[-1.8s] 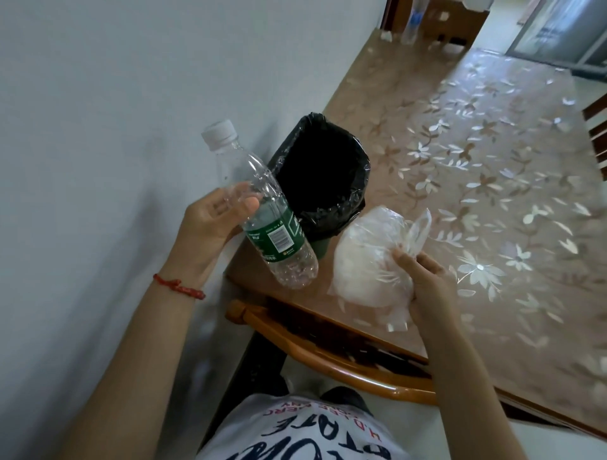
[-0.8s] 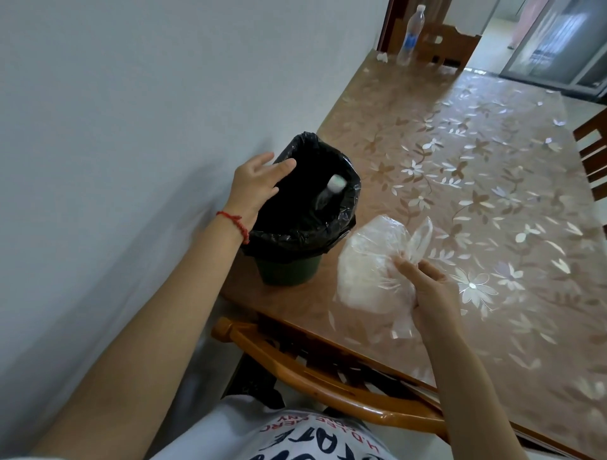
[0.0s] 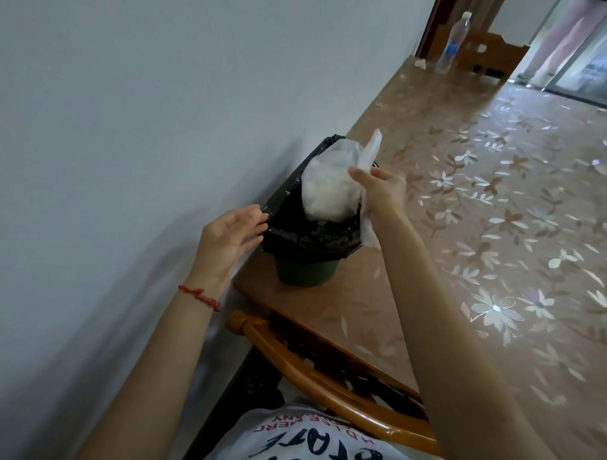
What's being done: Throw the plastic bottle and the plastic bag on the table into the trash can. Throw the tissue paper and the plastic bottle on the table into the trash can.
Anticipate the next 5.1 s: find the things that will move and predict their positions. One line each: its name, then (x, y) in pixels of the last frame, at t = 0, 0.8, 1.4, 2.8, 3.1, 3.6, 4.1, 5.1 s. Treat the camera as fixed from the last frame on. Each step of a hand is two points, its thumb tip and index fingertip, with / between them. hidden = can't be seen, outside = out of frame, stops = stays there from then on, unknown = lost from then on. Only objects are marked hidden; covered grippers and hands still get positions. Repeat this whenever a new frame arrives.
translucent white plastic bag: (336, 182) (343, 210) (343, 210) hidden hidden hidden hidden hidden
left hand: (257, 212)/(264, 208) (322, 238)/(327, 229) (419, 343)/(422, 305) outside outside outside outside outside
right hand: (348, 169)/(353, 170) (406, 249)/(411, 242) (492, 406)/(528, 405) outside outside outside outside outside

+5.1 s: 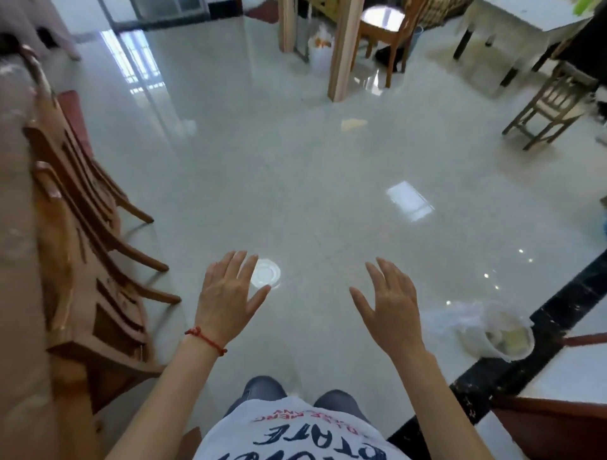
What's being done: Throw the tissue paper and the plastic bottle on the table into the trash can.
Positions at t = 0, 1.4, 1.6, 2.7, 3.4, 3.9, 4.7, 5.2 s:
left hand: (268, 274)/(249, 269) (181, 89)/(170, 108) (167, 68)/(156, 86) (95, 0)/(88, 16) outside outside outside outside
right hand: (354, 279)/(366, 272) (232, 77)/(243, 85) (218, 61)/(227, 64) outside outside outside outside outside

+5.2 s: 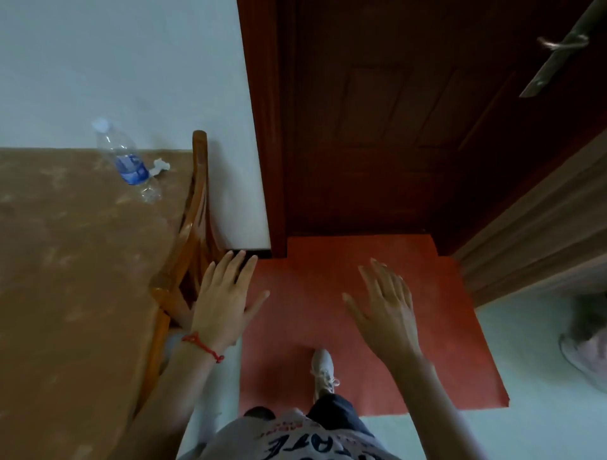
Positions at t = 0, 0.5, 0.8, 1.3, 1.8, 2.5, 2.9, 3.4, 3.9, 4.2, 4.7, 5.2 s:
clear plastic bottle with blue label: (127, 162) (127, 162) (127, 162) (127, 162) (127, 162) (127, 162) (128, 162) (110, 166) (108, 189) (108, 195) (100, 190) (76, 207)
crumpled white tissue: (159, 167) (159, 167) (159, 167) (159, 167) (159, 167) (159, 167) (159, 167) (159, 167) (156, 166) (153, 165) (131, 159) (108, 168)
left hand: (268, 280)/(248, 270) (279, 192)/(256, 198) (268, 154)/(248, 160) (230, 114)/(212, 122) (180, 126)/(155, 137) (134, 133)/(85, 144) (136, 146)/(92, 153) (115, 137)/(79, 160) (108, 162)/(80, 186) (110, 175)/(77, 188) (100, 159)/(71, 189) (78, 178)/(41, 204)
right hand: (346, 293)/(361, 273) (348, 191)/(354, 180) (325, 155)/(331, 146) (275, 108)/(280, 100) (217, 100)/(209, 96) (168, 100)/(159, 96) (156, 115)/(149, 108) (148, 143)/(141, 139) (158, 163)/(149, 158) (156, 158)/(153, 159) (130, 153)/(129, 156) (109, 161)/(104, 164)

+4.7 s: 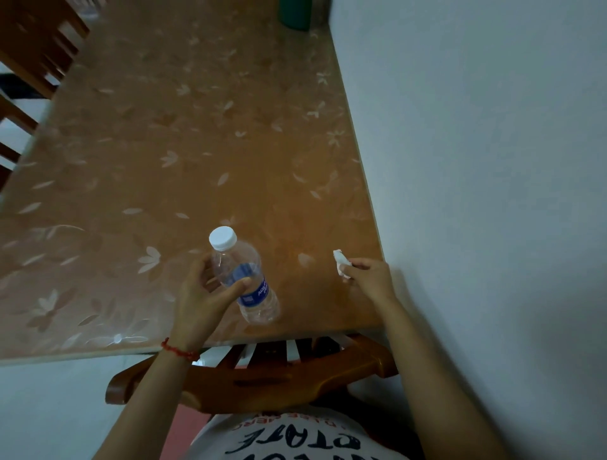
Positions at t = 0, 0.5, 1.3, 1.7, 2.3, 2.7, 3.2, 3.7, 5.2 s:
clear plastic bottle with blue label: (245, 276) (179, 286) outside outside outside outside outside outside outside
crumpled white tissue: (341, 263) (291, 264) (63, 321) outside outside outside outside outside outside
left hand: (258, 281)/(230, 254) (188, 291)/(152, 266) outside outside outside outside outside outside outside
right hand: (340, 266)/(342, 261) (290, 269)/(290, 262) (58, 329)/(54, 317) outside outside outside outside outside outside

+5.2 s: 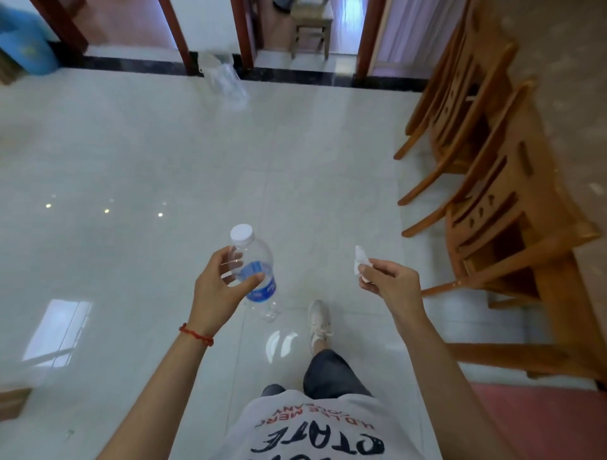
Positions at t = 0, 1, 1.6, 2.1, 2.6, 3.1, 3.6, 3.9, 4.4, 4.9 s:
clear plastic bottle with blue label: (255, 273) (273, 46) outside outside outside outside outside outside outside outside
crumpled white tissue: (361, 262) (342, 51) outside outside outside outside outside outside outside outside
left hand: (259, 273)/(241, 248) (277, 42)/(266, 31) outside outside outside outside outside outside outside outside
right hand: (359, 267)/(361, 258) (341, 52)/(342, 52) outside outside outside outside outside outside outside outside

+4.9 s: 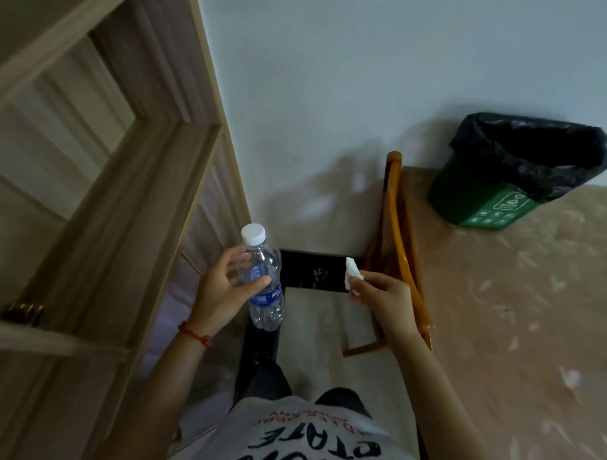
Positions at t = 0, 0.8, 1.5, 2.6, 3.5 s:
clear plastic bottle with blue label: (262, 279) (316, 163) (421, 132) (466, 109) (559, 82)
crumpled white tissue: (353, 273) (378, 188) (492, 198) (528, 135) hidden
left hand: (269, 281)/(252, 248) (319, 157)/(317, 140) (430, 117)/(432, 106) (475, 84)/(477, 90) (588, 52)/(558, 64)
right hand: (352, 278)/(349, 274) (377, 192)/(376, 187) (486, 199)/(485, 197) (551, 129)/(553, 141) (566, 190)/(566, 198)

